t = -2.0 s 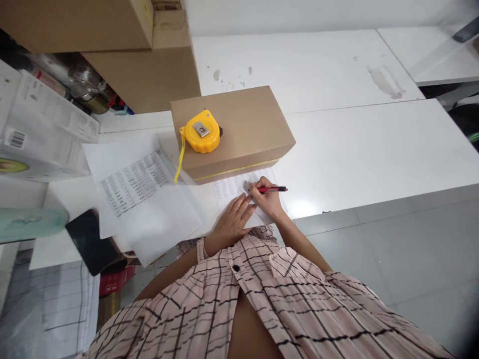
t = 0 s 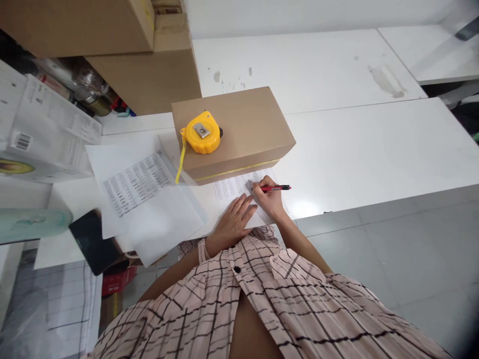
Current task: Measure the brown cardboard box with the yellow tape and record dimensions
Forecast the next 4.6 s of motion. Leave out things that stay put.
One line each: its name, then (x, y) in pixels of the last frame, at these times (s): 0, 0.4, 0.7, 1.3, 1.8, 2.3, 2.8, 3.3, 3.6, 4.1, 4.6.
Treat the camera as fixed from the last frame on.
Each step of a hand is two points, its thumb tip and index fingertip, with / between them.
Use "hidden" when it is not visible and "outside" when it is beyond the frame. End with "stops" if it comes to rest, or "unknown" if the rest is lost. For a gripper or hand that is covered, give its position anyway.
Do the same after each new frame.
yellow tape measure: (203, 134) (203, 134) (203, 134) (200, 133) (233, 179) (132, 131) (154, 135) (161, 149) (247, 203) (259, 193) (216, 209)
red and black pen: (272, 187) (272, 188) (281, 188) (273, 188) (291, 201) stops
left hand: (257, 229)/(255, 207) (257, 230)/(256, 207) (257, 230)/(255, 207) (210, 154)/(186, 128) (244, 192)/(233, 151) (114, 114)/(122, 113) (138, 122)/(145, 122) (155, 151)/(156, 131) (257, 220)/(259, 194) (275, 198)/(272, 187) (229, 232)/(218, 187)
right hand: (254, 184)/(262, 190) (253, 184)/(262, 191) (261, 180)/(267, 189) (285, 185)/(277, 173) (282, 172)/(262, 164) (300, 93)/(306, 97) (271, 110)/(273, 113) (286, 89)/(290, 101) (231, 79)/(239, 88) (224, 92)/(241, 101) (296, 34)/(275, 64)

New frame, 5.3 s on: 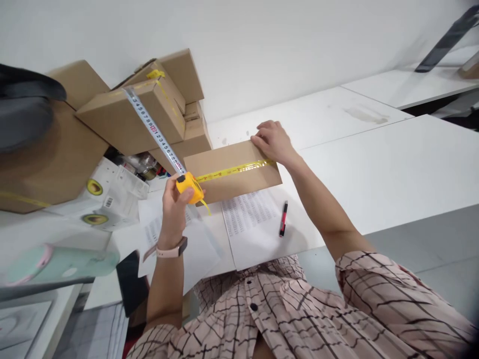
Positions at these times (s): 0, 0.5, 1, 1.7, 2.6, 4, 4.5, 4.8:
yellow tape measure: (189, 189) (249, 227) (256, 230) (245, 240) (205, 229) (222, 179) stops
small brown cardboard box with yellow tape: (233, 171) (228, 168) (227, 168) (229, 170) (237, 180) (242, 178) stops
red and black pen: (283, 219) (283, 219) (283, 219) (283, 219) (283, 219) (287, 211) (296, 226) (273, 223)
left hand: (193, 188)/(185, 177) (254, 230)/(248, 214) (263, 234)/(255, 215) (248, 248)/(247, 222) (215, 234)/(199, 218) (230, 188)/(223, 170) (270, 258)/(266, 235) (272, 261)/(267, 234)
right hand: (250, 136)/(252, 143) (243, 141)/(231, 129) (240, 145)/(227, 139) (242, 141)/(232, 135) (271, 187)/(272, 178) (285, 214)/(287, 209) (287, 225)/(286, 220) (259, 218)/(259, 218)

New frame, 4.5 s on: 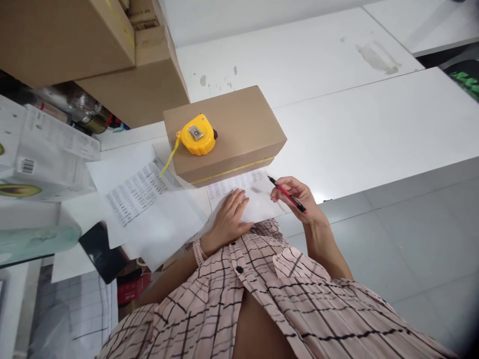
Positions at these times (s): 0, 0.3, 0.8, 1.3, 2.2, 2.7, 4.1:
red and black pen: (287, 194) (261, 191) (267, 186) (264, 187) (267, 186) stops
right hand: (277, 193)/(275, 187) (246, 185)/(245, 184) (246, 182)/(255, 189) stops

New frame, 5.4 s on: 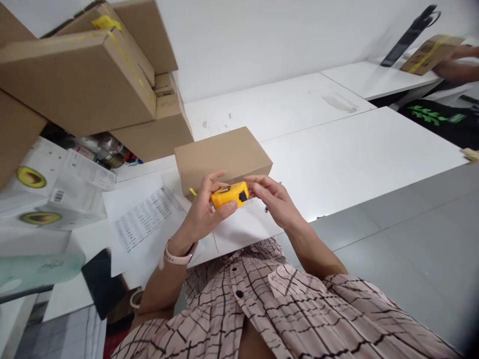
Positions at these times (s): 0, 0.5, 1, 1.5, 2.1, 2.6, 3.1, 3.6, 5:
yellow tape measure: (231, 196) (148, 173) (161, 175) (207, 217) (251, 213) (214, 228) (167, 191) (218, 201) (260, 213)
small brown cardboard box with yellow tape: (223, 162) (223, 162) (223, 162) (223, 162) (223, 162) (223, 162) (220, 165) (214, 157) (212, 153)
left hand: (239, 202)/(227, 174) (143, 163)/(146, 166) (155, 167)/(160, 167) (212, 228)/(213, 199) (256, 207)/(254, 201) (225, 240)/(212, 204) (173, 190)/(162, 174) (227, 202)/(216, 181) (274, 216)/(259, 204)
right hand: (252, 184)/(243, 181) (262, 133)/(269, 140) (249, 141)/(253, 150) (245, 112)/(247, 121) (213, 133)/(226, 137) (256, 96)/(244, 110) (247, 133)/(246, 132) (229, 114)/(225, 121) (221, 114)/(222, 123)

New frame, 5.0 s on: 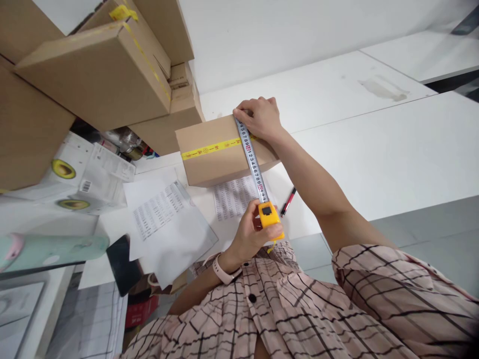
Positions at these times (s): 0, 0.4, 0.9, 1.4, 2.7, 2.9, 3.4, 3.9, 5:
yellow tape measure: (270, 220) (268, 235) (244, 233) (190, 214) (231, 146) (229, 149) stops
small brown cardboard box with yellow tape: (225, 150) (228, 160) (219, 172) (246, 144) stops
red and black pen: (288, 201) (288, 201) (288, 201) (288, 201) (288, 201) (293, 201) (289, 207) (265, 202) (268, 198)
left hand: (286, 227)/(270, 209) (285, 247)/(270, 226) (256, 247)/(236, 207) (218, 228)/(200, 201) (238, 180)/(248, 153) (271, 225)/(269, 199) (269, 250)/(268, 219) stops
right hand: (235, 108)/(236, 117) (246, 114)/(243, 122) (259, 181)/(249, 176) (263, 213)/(256, 207) (277, 207)/(280, 202) (290, 195)/(297, 186) (277, 203)/(277, 202) (248, 198)/(255, 199) (253, 197)/(263, 203)

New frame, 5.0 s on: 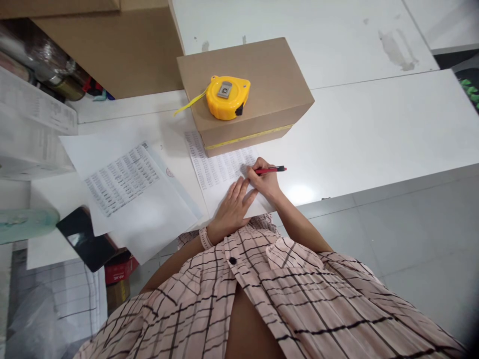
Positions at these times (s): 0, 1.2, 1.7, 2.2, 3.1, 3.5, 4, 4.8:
red and black pen: (267, 170) (269, 169) (269, 169) (269, 168) (269, 168) (269, 168) (270, 168) (282, 170)
right hand: (246, 167)/(256, 173) (248, 167)/(257, 173) (249, 167)/(258, 173) (249, 166)/(258, 173) (249, 167)/(258, 173) (249, 167)/(258, 173) (249, 168)/(258, 173) (260, 162)/(267, 171)

